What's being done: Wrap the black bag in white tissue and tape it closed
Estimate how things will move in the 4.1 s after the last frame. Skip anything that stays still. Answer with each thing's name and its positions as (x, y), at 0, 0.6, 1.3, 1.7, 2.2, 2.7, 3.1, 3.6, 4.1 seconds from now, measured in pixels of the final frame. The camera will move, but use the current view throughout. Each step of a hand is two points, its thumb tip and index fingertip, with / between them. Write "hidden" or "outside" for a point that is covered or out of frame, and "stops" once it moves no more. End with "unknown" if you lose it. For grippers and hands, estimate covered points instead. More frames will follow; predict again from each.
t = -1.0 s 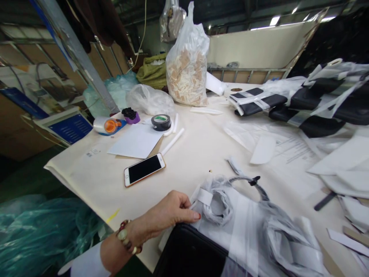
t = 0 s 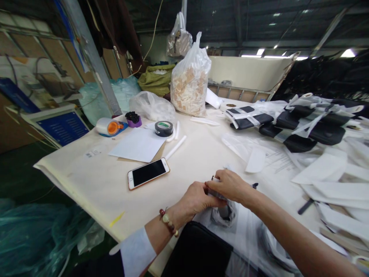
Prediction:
black bag with white tissue wrap: (234, 242) (233, 242) (231, 244) (234, 243) (259, 266) (224, 241) (228, 244) stops
left hand: (227, 206)/(224, 198) (223, 198)/(210, 203) (221, 202)/(207, 208) (220, 202)/(206, 207) (264, 231)/(263, 229) (287, 253)/(281, 248) (293, 234)/(272, 216) (279, 229)/(273, 216) (279, 239)/(272, 226)
right hand: (210, 182)/(215, 185) (215, 179)/(214, 183) (218, 177)/(218, 180) (215, 174)/(218, 179) (295, 208)/(292, 225) (275, 212)/(282, 223) (275, 211)/(281, 220) (277, 209)/(280, 219) (282, 210)/(283, 218)

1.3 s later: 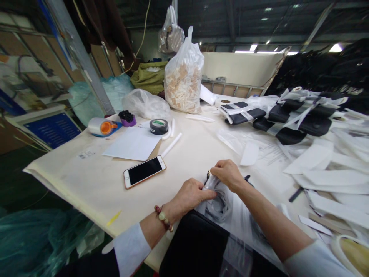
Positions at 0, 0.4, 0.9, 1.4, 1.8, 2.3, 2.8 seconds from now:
black bag with white tissue wrap: (226, 233) (229, 232) (252, 251) (219, 231) (223, 233) stops
left hand: (216, 195)/(203, 201) (215, 194)/(202, 200) (256, 219)/(255, 217) (277, 237)/(272, 233) (283, 220)/(264, 204) (271, 216)/(265, 205) (271, 225)/(264, 214)
right hand: (213, 171)/(213, 174) (210, 169)/(213, 173) (285, 195)/(282, 212) (267, 200)/(273, 211) (266, 199)/(273, 208) (269, 198)/(271, 207) (274, 199)/(274, 206)

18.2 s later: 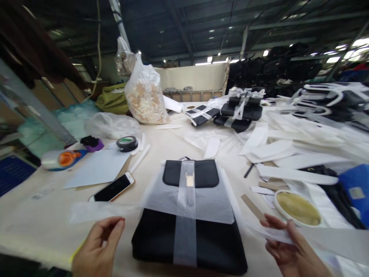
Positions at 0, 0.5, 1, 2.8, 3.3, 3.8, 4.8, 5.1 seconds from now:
long white tissue strip: (107, 212) (119, 211) (116, 210) (124, 211) (122, 209) (246, 207) (177, 204) (171, 206)
left hand: (127, 219)/(122, 218) (138, 203)/(141, 206) (137, 211)/(134, 206) unknown

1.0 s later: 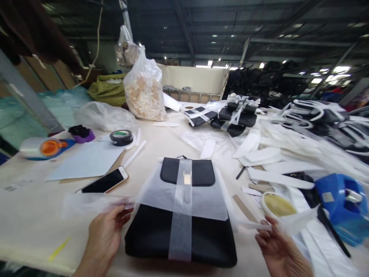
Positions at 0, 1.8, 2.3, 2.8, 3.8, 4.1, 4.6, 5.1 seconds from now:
black bag with white tissue wrap: (183, 208) (183, 208) (183, 208) (183, 208) (181, 206) (181, 204) (179, 202) (174, 207)
long white tissue strip: (107, 205) (114, 206) (111, 205) (238, 204) (170, 201) (165, 203) (154, 210) (168, 206)
right hand: (270, 221)/(267, 217) (278, 218)/(277, 216) (289, 222)/(280, 221) (222, 202)/(220, 203) (179, 202)/(176, 200) (174, 204)/(174, 199) (169, 210)/(159, 203) (176, 216)/(172, 198)

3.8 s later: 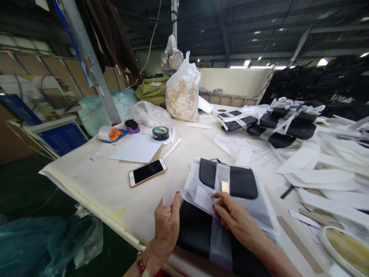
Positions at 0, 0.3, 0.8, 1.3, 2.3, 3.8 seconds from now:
long white tissue strip: (206, 200) (203, 201) (193, 205) (207, 205) (206, 210) (212, 212)
right hand: (216, 204)/(212, 201) (211, 205)/(210, 200) (205, 209)/(195, 200) (218, 217)/(210, 198) (214, 208)/(216, 216) (226, 206)/(231, 219)

